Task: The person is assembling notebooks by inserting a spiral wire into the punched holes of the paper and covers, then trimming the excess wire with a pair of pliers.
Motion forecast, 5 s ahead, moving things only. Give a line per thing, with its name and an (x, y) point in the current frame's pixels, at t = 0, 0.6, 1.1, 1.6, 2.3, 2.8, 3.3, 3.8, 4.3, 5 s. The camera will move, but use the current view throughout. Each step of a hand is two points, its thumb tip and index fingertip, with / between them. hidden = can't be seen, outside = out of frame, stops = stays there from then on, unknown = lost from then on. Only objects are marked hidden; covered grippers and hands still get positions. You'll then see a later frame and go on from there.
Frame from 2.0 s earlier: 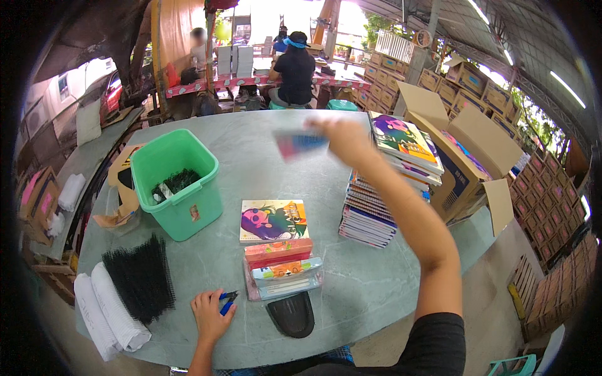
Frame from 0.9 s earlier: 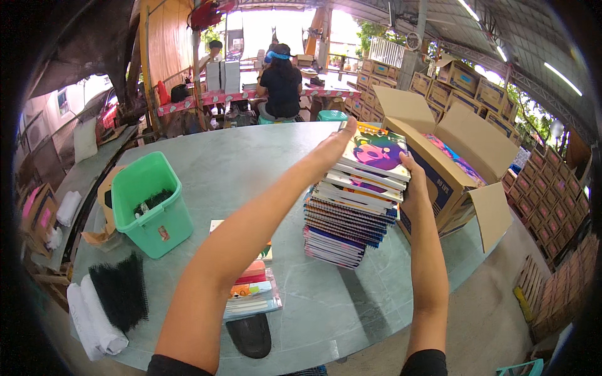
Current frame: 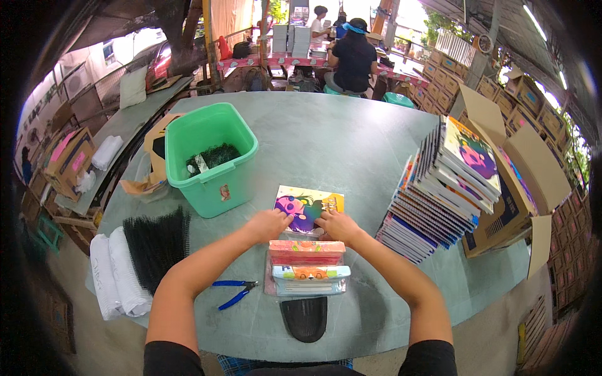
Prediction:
notebook with illustrated front and blue back: (309, 209) (302, 204) (322, 214) (311, 265) (311, 264) (303, 249) (295, 261) (297, 249) (300, 236) (300, 242)
cover sheet, white inside and blue-pink outside: hidden (304, 224) (304, 224) (304, 224) (302, 210) (282, 199) (282, 199) (287, 209) (296, 249) hidden
left hand: (281, 233)/(288, 218) (283, 207)/(284, 195) (288, 194)/(289, 177) (272, 232)/(274, 220) (277, 232)/(279, 217) (267, 222)/(263, 217) (270, 222)/(265, 217) (192, 216)/(192, 198) (252, 245)/(247, 227) (208, 254)/(202, 250)
right hand: (324, 239)/(318, 222) (335, 205)/(328, 194) (375, 199)/(375, 178) (350, 267)/(350, 249) (344, 261)/(344, 257) (334, 231)/(334, 238) (338, 233)/(327, 241) (342, 218)/(326, 227) (343, 220)/(328, 224) (357, 225)/(346, 235)

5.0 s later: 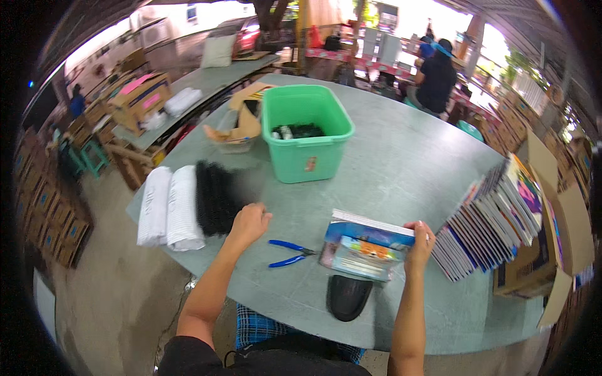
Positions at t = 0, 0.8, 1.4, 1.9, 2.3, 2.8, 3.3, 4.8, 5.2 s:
black rubber pad: (349, 297) (349, 297) (349, 297) (349, 297) (349, 297) (349, 297) (349, 297) (314, 268) (317, 213)
notebook with blue back cover: (367, 239) (371, 232) (367, 238) (379, 226) (378, 227) (378, 228) (378, 226) (355, 232) (363, 230)
black spiral wire: hidden (231, 198) (266, 219) (292, 232) (282, 219) (280, 213) (278, 210) (283, 225) (298, 217)
left hand: (275, 216)/(269, 211) (243, 194)/(239, 192) (281, 213)/(284, 214) (320, 221)/(319, 215) (312, 217)/(310, 212) (314, 213)/(313, 214) (314, 225)/(307, 217) (310, 260)/(325, 250) (310, 225)/(319, 208)
right hand: (421, 223)/(408, 231) (341, 224)/(343, 207) (335, 246)/(333, 237) (325, 220)/(336, 216) (328, 219)/(331, 214) (328, 218)/(326, 212) (322, 212)/(326, 208) (371, 234)/(369, 225) (370, 233)/(366, 224)

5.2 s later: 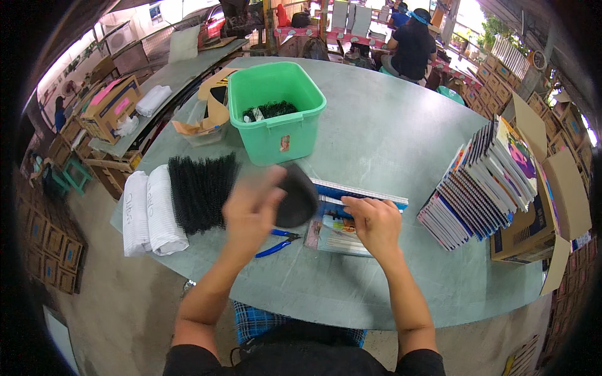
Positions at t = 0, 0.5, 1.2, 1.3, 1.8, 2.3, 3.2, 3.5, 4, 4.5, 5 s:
blue-handled pliers: (278, 242) (278, 242) (278, 242) (278, 242) (278, 242) (278, 242) (281, 241) (274, 231) (270, 209) (270, 225) (272, 220)
black rubber pad: (293, 196) (316, 194) (341, 233) (338, 197) (365, 200) (342, 274) (331, 277) stops
notebook with blue back cover: (346, 209) (362, 212) (348, 206) (363, 214) (383, 215) (337, 211) (327, 208) (357, 209) (356, 209) (361, 216) (336, 210)
black spiral wire: (275, 201) (293, 190) (315, 188) (289, 191) (321, 196) (331, 202) (323, 199) (337, 199) (338, 197) (353, 210) (337, 202)
left hand: (288, 209)/(295, 190) (318, 213)/(327, 194) (329, 221)/(336, 206) (329, 206)/(335, 187) (361, 211)/(370, 194) (349, 257)/(356, 244) (272, 248)/(283, 228) (278, 243)/(280, 228) (286, 217)/(285, 221) (280, 219)/(303, 229) (289, 231)/(288, 216)
right hand: (354, 210)/(349, 202) (381, 214)/(382, 210) (382, 212)/(375, 210) (387, 211)/(375, 210) (403, 203)/(375, 204) (377, 217)/(368, 211) (351, 222)/(353, 204) (295, 196)/(290, 182) (302, 195)/(285, 186) (298, 200)/(302, 192) (291, 143)/(292, 123)

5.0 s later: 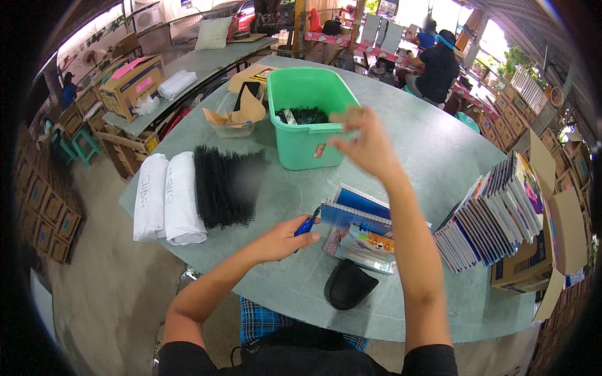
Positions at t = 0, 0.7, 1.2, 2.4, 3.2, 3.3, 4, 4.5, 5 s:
blue-handled pliers: (307, 225) (315, 242) (314, 244) (304, 239) stops
notebook with blue back cover: (365, 222) (362, 216) (358, 223) (530, 184) stops
notebook with illustrated front and blue back: (365, 202) (365, 202) (365, 202) (365, 202) (363, 217) (365, 210) (366, 214) (374, 213) (385, 215)
black spiral wire: hidden hidden hidden hidden (247, 191) (241, 196) (290, 228) (287, 234) (312, 202)
left hand: (318, 238)/(315, 222) (296, 241)/(295, 222) (299, 238)/(295, 218) (286, 224)/(277, 210) (253, 196)/(247, 195) (239, 184)/(237, 187) (310, 225)/(313, 195) (314, 214)/(313, 190) (326, 206)/(326, 195)
right hand: (336, 152)/(338, 133) (411, 230)/(420, 217) (391, 233)/(399, 229) (486, 205)/(496, 191) (408, 215)/(404, 213) (407, 211)/(407, 209) (343, 217)/(356, 210) (356, 197)/(364, 194) (339, 200)/(352, 197)

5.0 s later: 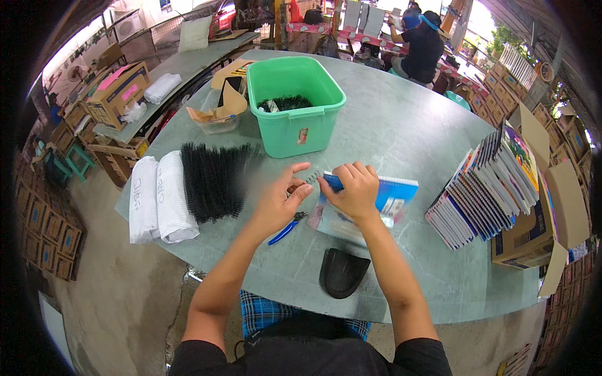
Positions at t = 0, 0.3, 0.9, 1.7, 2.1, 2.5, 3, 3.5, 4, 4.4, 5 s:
black rubber pad: (344, 273) (344, 273) (344, 273) (314, 171) (314, 197) (316, 236) (316, 236) (316, 236) (316, 236) (315, 238) (313, 168)
notebook with illustrated front and blue back: (372, 195) (370, 194) (373, 188) (364, 185) (353, 183) (358, 188) (361, 189) (360, 189) (359, 188) (356, 192) (357, 194)
black spiral wire: (296, 186) (289, 198) (288, 171) (299, 169) (295, 169) (292, 180) (295, 176) (296, 177) (296, 176) (294, 174) (318, 180)
left hand: (310, 189)/(310, 179) (316, 191)/(311, 192) (314, 177)/(309, 167) (298, 177)/(303, 150) (300, 199)/(304, 175) (295, 187)/(297, 177) (302, 178)/(297, 169) (306, 177)/(294, 179) (309, 187)/(299, 172) (312, 230)/(310, 212) (301, 182)/(308, 160)
right hand: (323, 183)/(336, 179) (330, 185)/(331, 176) (329, 175)/(330, 167) (361, 181)/(364, 180) (353, 184)/(352, 178) (317, 186)/(318, 176) (319, 187)/(322, 171) (331, 186)/(327, 175) (328, 178)/(326, 169) (346, 174)/(351, 169) (366, 193)/(365, 193)

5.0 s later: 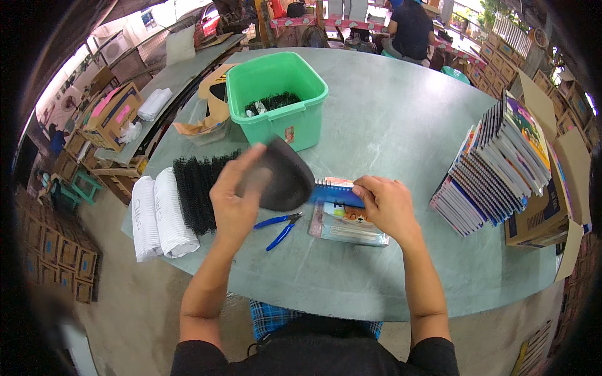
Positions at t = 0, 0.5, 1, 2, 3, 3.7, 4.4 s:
blue-handled pliers: (281, 226) (281, 226) (281, 226) (281, 226) (281, 226) (279, 207) (280, 213)
black rubber pad: (282, 177) (327, 192) (343, 208) (350, 272) (340, 265) stops
notebook with illustrated front and blue back: (346, 194) (354, 193) (361, 193) (341, 200) (337, 194) (354, 190) (360, 200)
black spiral wire: (306, 181) (320, 181) (326, 173) (329, 194) (329, 186) (355, 172) (364, 185)
left hand: (284, 188)/(287, 164) (315, 198)/(324, 178) (334, 209)/(346, 191) (354, 256)/(359, 246) (392, 210)/(399, 196) (288, 220)/(289, 212) (292, 196)/(301, 210)
right hand: (358, 190)/(358, 189) (378, 194)/(377, 187) (381, 197)/(380, 190) (374, 207)/(372, 192) (383, 209)/(382, 199) (307, 174)/(296, 160) (310, 178)/(310, 171)

